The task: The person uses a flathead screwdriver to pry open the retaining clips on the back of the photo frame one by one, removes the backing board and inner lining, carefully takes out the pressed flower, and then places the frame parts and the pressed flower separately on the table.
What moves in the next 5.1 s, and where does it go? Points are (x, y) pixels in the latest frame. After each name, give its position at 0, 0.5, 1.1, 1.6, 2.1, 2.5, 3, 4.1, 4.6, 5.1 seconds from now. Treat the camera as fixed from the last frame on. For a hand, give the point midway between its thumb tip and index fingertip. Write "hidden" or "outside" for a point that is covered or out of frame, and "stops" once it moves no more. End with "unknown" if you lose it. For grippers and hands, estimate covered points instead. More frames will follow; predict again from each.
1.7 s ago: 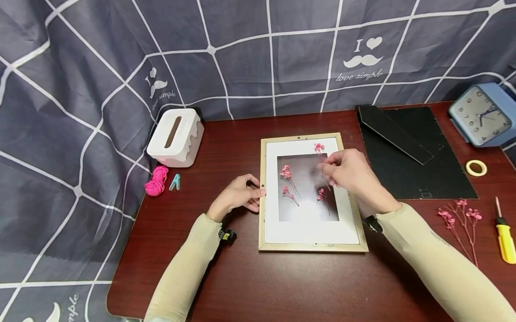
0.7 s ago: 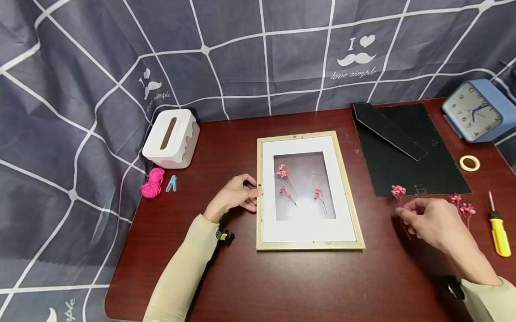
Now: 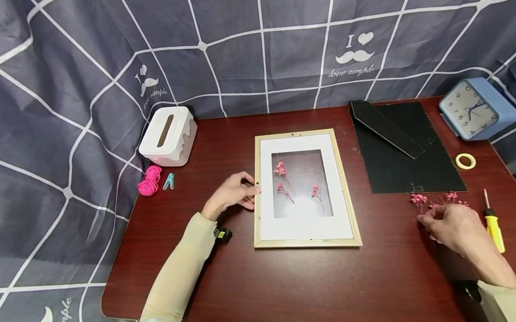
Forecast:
pink dried flower sprig: (283, 174) (283, 174) (283, 174) (283, 174) (283, 174) (283, 173) (281, 173) (304, 164) (335, 169) (374, 187)
right hand: (426, 222) (429, 221) (379, 197) (311, 188) (295, 186) (294, 187) (294, 184) (316, 182) (345, 189) (380, 208)

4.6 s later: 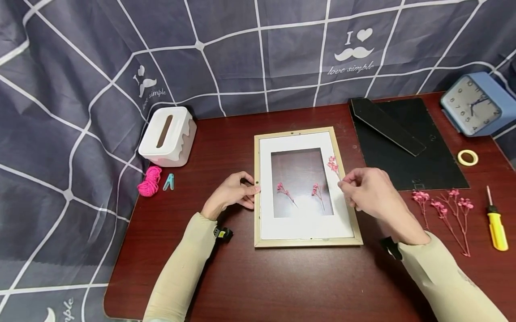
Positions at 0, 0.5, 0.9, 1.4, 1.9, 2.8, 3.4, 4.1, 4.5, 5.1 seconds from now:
pink dried flower sprig: (335, 168) (374, 186) (393, 194) (402, 201) stops
right hand: (345, 188) (381, 206) (402, 215) (412, 222) (415, 224) (338, 208) (299, 203) (296, 203) (298, 201) (300, 199)

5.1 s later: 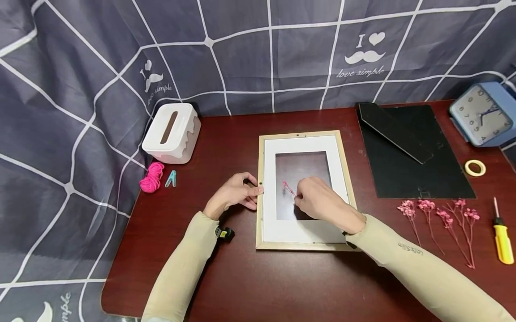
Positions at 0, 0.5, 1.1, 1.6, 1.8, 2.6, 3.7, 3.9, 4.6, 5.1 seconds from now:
small pink dried flower sprig: (288, 188) (306, 188) (346, 198) (378, 205) (385, 208) (392, 212) hidden hidden (390, 211) (390, 211)
right hand: (305, 202) (316, 203) (354, 217) (383, 224) (391, 227) (402, 229) (375, 206) (353, 203) (327, 208) (331, 204)

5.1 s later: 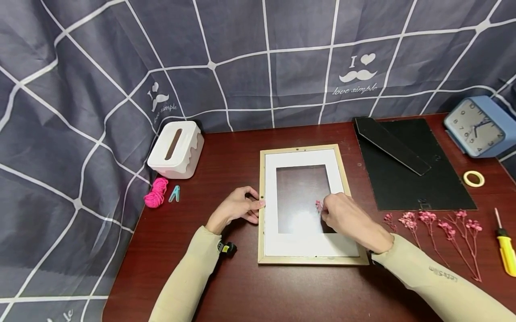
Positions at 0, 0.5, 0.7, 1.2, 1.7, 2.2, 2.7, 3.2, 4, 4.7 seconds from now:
small pink dried flower sprig: (319, 207) (319, 207) (319, 206) (333, 206) (366, 212) (381, 227) stops
right hand: (332, 215) (329, 215) (328, 216) (340, 216) (370, 225) (390, 238) (393, 241) (393, 244) (369, 249) (362, 253)

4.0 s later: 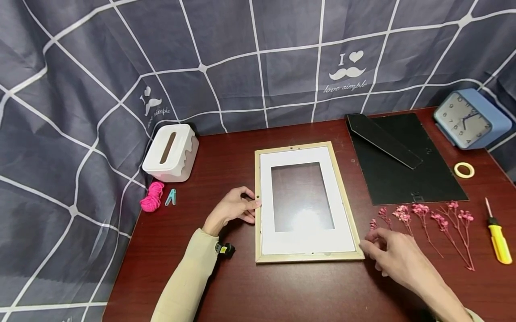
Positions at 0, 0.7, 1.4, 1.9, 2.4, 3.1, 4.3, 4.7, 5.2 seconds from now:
white photo mat: (302, 199) (302, 199) (302, 199) (302, 199) (302, 198) (301, 197) (274, 185) (224, 174) (217, 171)
left hand: (262, 202) (261, 202) (262, 213) (279, 237) (283, 232) (268, 210) (225, 232) (187, 217) (182, 207)

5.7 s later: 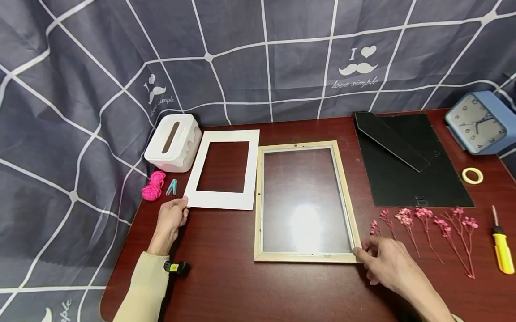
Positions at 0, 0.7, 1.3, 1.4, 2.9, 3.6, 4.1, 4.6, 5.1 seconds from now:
light wooden photo frame: (303, 200) (303, 200) (303, 200) (303, 200) (303, 200) (307, 202) (307, 211) stops
clear frame pane: (303, 199) (303, 199) (303, 199) (303, 199) (303, 199) (307, 202) (307, 210) (308, 211) (313, 207)
left hand: (190, 201) (191, 203) (192, 207) (192, 206) (250, 237) (261, 234) (273, 241) (274, 244) (273, 246)
right hand: (359, 253) (360, 254) (360, 254) (360, 254) (323, 266) (328, 268) (340, 256) (362, 249) (372, 252)

